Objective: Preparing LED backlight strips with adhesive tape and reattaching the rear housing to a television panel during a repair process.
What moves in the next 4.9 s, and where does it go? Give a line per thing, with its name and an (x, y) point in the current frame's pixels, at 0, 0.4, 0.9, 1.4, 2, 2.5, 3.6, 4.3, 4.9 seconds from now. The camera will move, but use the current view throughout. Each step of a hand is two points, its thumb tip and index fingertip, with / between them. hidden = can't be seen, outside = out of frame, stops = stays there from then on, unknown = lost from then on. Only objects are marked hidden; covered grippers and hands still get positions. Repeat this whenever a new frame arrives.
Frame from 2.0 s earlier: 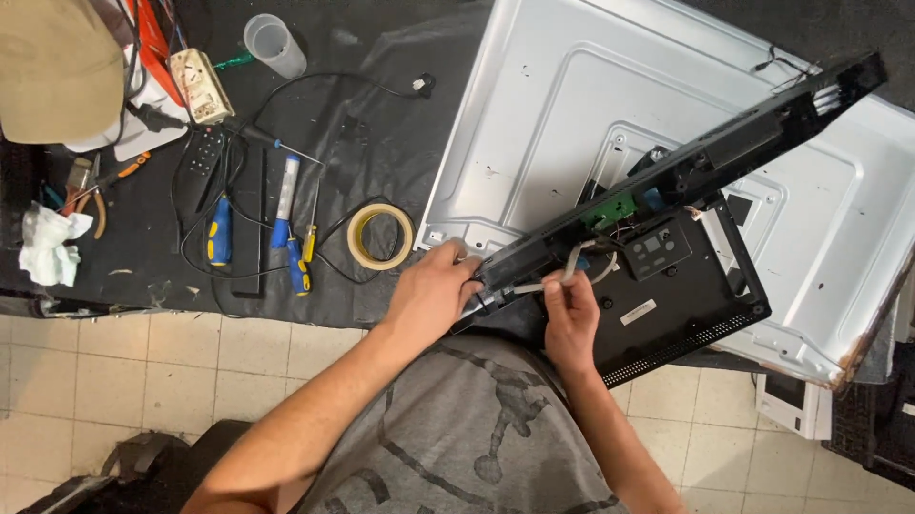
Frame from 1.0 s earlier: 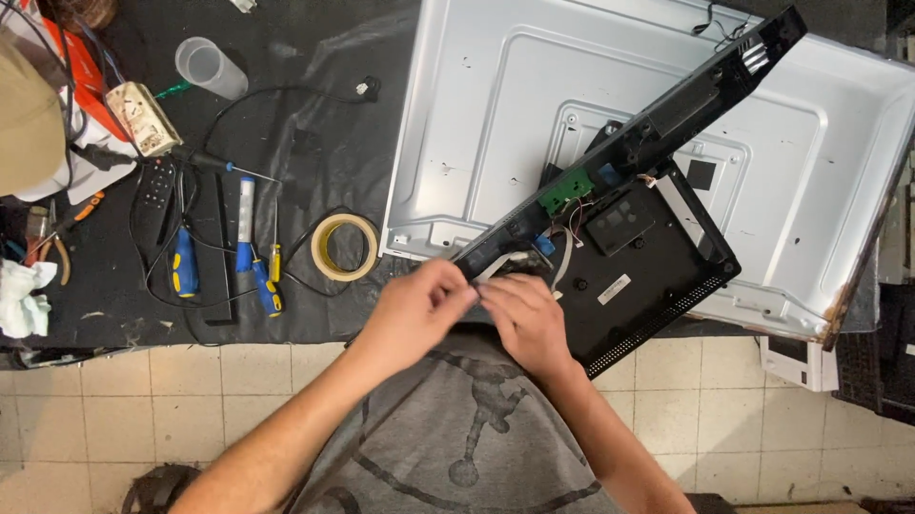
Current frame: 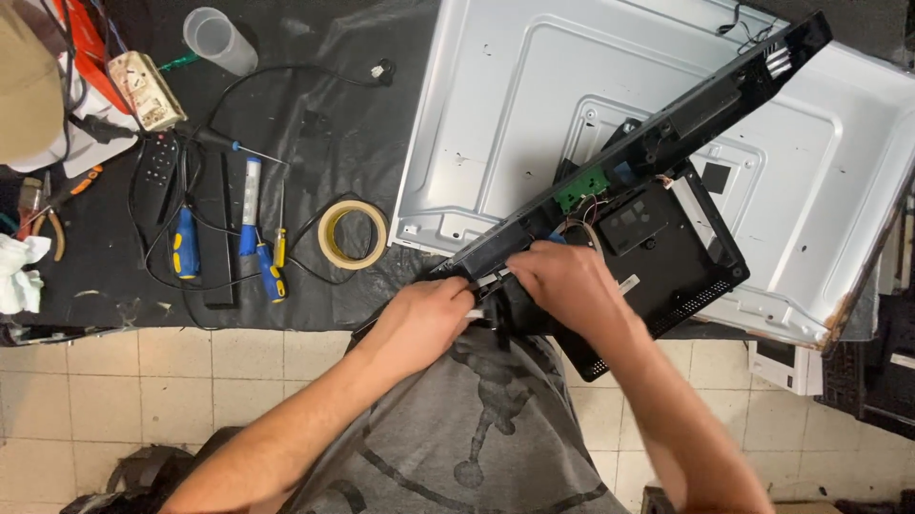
grey ribbon cable with black module: (493, 277) (488, 281) (487, 286) (508, 266) (508, 276) (511, 308) (505, 280) (510, 259) (388, 211)
left hand: (469, 311)/(463, 312) (471, 299)/(464, 302) (474, 300)/(466, 301) (487, 289)/(497, 277) (528, 258)/(530, 284) (490, 336)/(497, 332) (507, 299)/(512, 294) (502, 257)/(499, 245) (305, 209)/(319, 194)
right hand: (530, 262)/(538, 284) (500, 285)/(496, 273) (505, 282)/(495, 273) (521, 271)/(523, 253) (522, 282)/(548, 291) (563, 263)/(581, 242) (585, 245)/(581, 255) (636, 260)/(628, 292) (569, 284)/(570, 254)

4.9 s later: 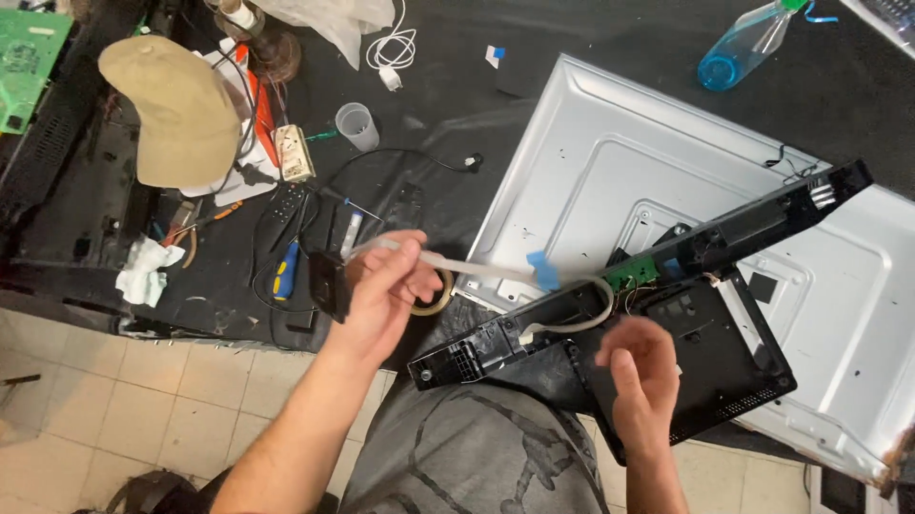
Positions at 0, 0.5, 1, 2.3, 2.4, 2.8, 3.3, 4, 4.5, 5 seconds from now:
grey ribbon cable with black module: (465, 267) (499, 294) outside (856, 129) stops
left hand: (416, 249)/(427, 240) (482, 241)/(480, 201) (678, 363)/(709, 300) (586, 312)/(573, 278) (585, 296)/(571, 278) (582, 300)/(564, 281) (581, 305)/(558, 285) (613, 319)/(619, 298) (622, 325)/(619, 301) (621, 326)/(619, 311)
right hand: (621, 352)/(623, 327) (567, 358)/(557, 339) outside (655, 316)/(660, 306) (636, 310)/(648, 295) (623, 305)/(631, 294) (636, 330)/(648, 338) (661, 266)/(671, 266) (625, 279)/(660, 270) (609, 288)/(656, 263)

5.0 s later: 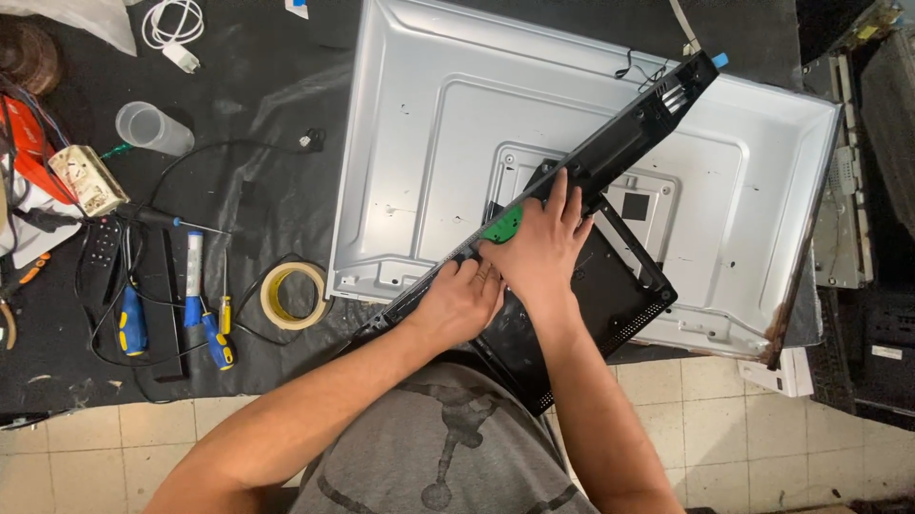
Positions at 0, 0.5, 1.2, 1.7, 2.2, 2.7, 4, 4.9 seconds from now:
small green circuit board: (503, 226) (503, 225) (506, 226) (505, 227) (505, 228) (509, 234) outside (596, 23)
left hand: (501, 286)/(496, 271) (501, 288)/(498, 274) (503, 284)/(497, 269) (504, 282)/(494, 271) (502, 284)/(493, 273) (506, 282)/(494, 273) (435, 314)/(443, 300) (211, 302)/(211, 294)
right hand: (484, 249)/(527, 210) (486, 248)/(528, 213) (540, 222)/(541, 207) (538, 217)/(536, 215) (537, 214)/(538, 213) (536, 236)/(543, 232) (706, 38)/(697, 34) (614, 59)/(615, 65)

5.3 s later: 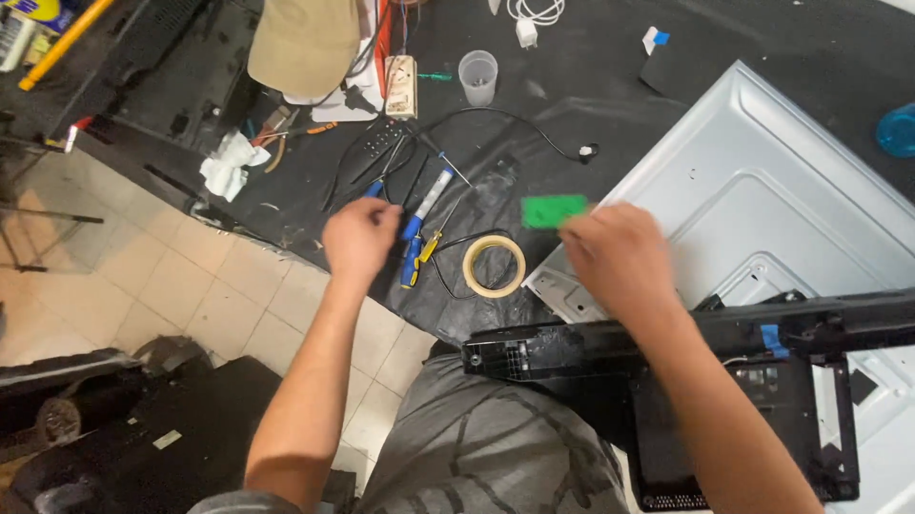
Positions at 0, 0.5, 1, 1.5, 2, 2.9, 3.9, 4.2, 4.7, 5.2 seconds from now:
small green circuit board: (553, 211) (509, 198) stops
white and blue marker: (433, 194) (440, 193) (407, 137) (441, 181) (460, 184) stops
blue marker cap: (412, 227) (486, 219) (590, 207) (519, 192) stops
left hand: (397, 211)/(387, 209) (460, 207)/(465, 196) (445, 138)/(443, 137) (476, 179)/(469, 176) (492, 193)/(478, 188) (490, 193)/(477, 188) (491, 190)/(480, 188) (493, 191)/(482, 187) stops
right hand: (566, 236)/(572, 239) (478, 232)/(490, 211) (572, 210)/(582, 200) (510, 216)/(524, 192) (514, 210)/(527, 197) stops

